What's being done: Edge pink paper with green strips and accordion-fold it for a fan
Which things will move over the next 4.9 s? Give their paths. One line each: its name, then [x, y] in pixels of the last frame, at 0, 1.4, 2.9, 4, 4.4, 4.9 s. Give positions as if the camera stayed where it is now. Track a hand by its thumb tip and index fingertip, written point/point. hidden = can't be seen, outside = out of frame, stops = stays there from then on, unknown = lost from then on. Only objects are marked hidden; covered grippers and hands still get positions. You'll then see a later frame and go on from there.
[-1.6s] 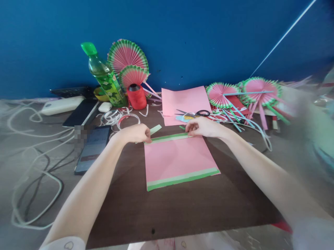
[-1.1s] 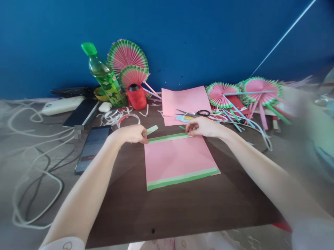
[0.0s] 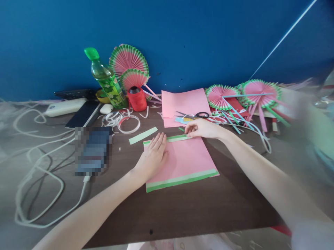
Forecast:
right hand: [188, 137]/[187, 135] [190, 136]/[187, 135] [193, 136]/[192, 133] [195, 135]/[196, 133] [196, 134]/[197, 132] [198, 134]/[203, 132]

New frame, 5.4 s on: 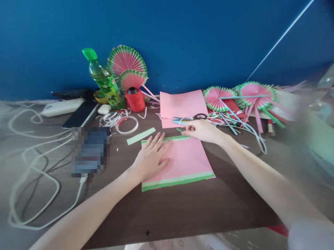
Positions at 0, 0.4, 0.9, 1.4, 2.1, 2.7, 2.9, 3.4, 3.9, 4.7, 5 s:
pink paper sheet with green edges: [175, 161] [176, 161] [176, 161] [174, 158] [171, 164] [172, 169] [175, 174] [176, 123] [170, 136] stops
left hand: [170, 159]/[170, 142] [170, 159]/[170, 142] [170, 159]/[171, 142] [165, 153]/[165, 136] [158, 161]/[151, 154] [164, 138]/[167, 129] [163, 137]/[164, 137] [144, 105]/[150, 102] [154, 159]/[155, 159] [157, 154]/[151, 160] [157, 154]/[153, 158]
right hand: [182, 133]/[191, 134] [184, 139]/[196, 138] [197, 135]/[206, 136] [184, 138]/[182, 134] [199, 147]/[200, 146] [194, 147]/[193, 140] [194, 146]/[192, 140] [212, 104]/[207, 106] [193, 154]/[192, 155] [188, 150]/[194, 152] [188, 150]/[195, 150]

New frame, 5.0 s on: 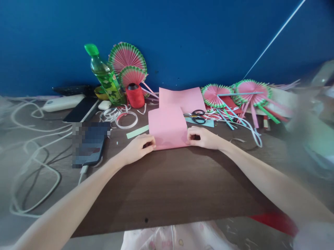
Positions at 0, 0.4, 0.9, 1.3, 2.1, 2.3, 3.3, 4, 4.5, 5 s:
left hand: [155, 147]/[151, 150] [157, 149]/[151, 153] [157, 150]/[150, 154] [156, 151]/[150, 154] [155, 151]/[151, 145] [155, 150]/[152, 144] [153, 150]/[165, 149] [149, 152]/[170, 150] [151, 153]/[172, 151] [154, 151]/[162, 153]
right hand: [186, 143]/[192, 143] [185, 145]/[192, 146] [185, 147]/[193, 147] [186, 147]/[194, 147] [186, 148]/[194, 147] [185, 147]/[194, 147] [187, 146]/[188, 143] [186, 146]/[176, 145] [189, 147]/[176, 151] [189, 147]/[182, 152]

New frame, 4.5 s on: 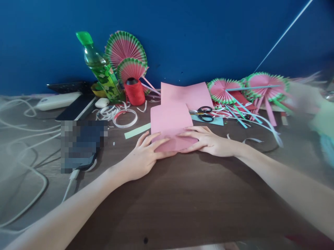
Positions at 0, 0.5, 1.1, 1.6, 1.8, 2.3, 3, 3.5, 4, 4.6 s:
pink paper sheet with green edges: [171, 126] [171, 127] [172, 127] [173, 126] [173, 126] [171, 120] [184, 113] [182, 169] [180, 170] [180, 171]
left hand: [152, 154]/[176, 153] [155, 152]/[164, 155] [155, 151]/[156, 153] [158, 151]/[157, 153] [157, 148]/[156, 149] [156, 142]/[155, 143] [141, 47]/[138, 63] [156, 129]/[156, 131] [156, 133]/[156, 135] [152, 134]/[156, 136]
right hand: [196, 148]/[181, 153] [197, 148]/[188, 153] [195, 147]/[189, 150] [197, 145]/[191, 146] [196, 146]/[193, 148] [194, 135]/[191, 137] [234, 49]/[228, 55] [189, 129]/[188, 131] [190, 130]/[188, 133] [194, 130]/[189, 134]

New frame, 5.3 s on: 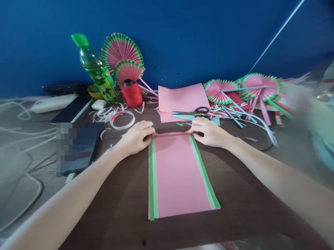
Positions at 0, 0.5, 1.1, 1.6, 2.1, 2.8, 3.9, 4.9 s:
pink paper sheet with green edges: [178, 173] [178, 173] [178, 173] [178, 173] [178, 173] [177, 174] [169, 173] [171, 113]
left hand: [150, 135]/[157, 137] [153, 136]/[153, 139] [153, 137]/[155, 140] [155, 142]/[164, 135] [161, 142]/[166, 140] [159, 135]/[160, 133] [158, 134]/[164, 131] [152, 130]/[163, 125]
right hand: [192, 131]/[188, 136] [192, 133]/[190, 137] [192, 133]/[190, 138] [194, 135]/[191, 139] [185, 137]/[176, 135] [186, 140]/[180, 141] [184, 136]/[180, 135] [191, 126]/[188, 127]

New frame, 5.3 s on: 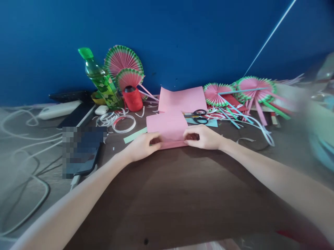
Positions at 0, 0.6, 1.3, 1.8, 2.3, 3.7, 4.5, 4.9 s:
left hand: [162, 144]/[162, 146] [162, 147]/[169, 147] [163, 151]/[158, 153] [164, 152]/[160, 151] [165, 154]/[161, 153] [165, 154]/[173, 152] [165, 154]/[172, 154] [162, 154]/[172, 155]
right hand: [186, 143]/[186, 143] [186, 147]/[187, 147] [185, 148]/[187, 146] [185, 149]/[178, 148] [186, 149]/[180, 150] [186, 151]/[181, 152] [186, 151]/[179, 151] [187, 150]/[178, 153]

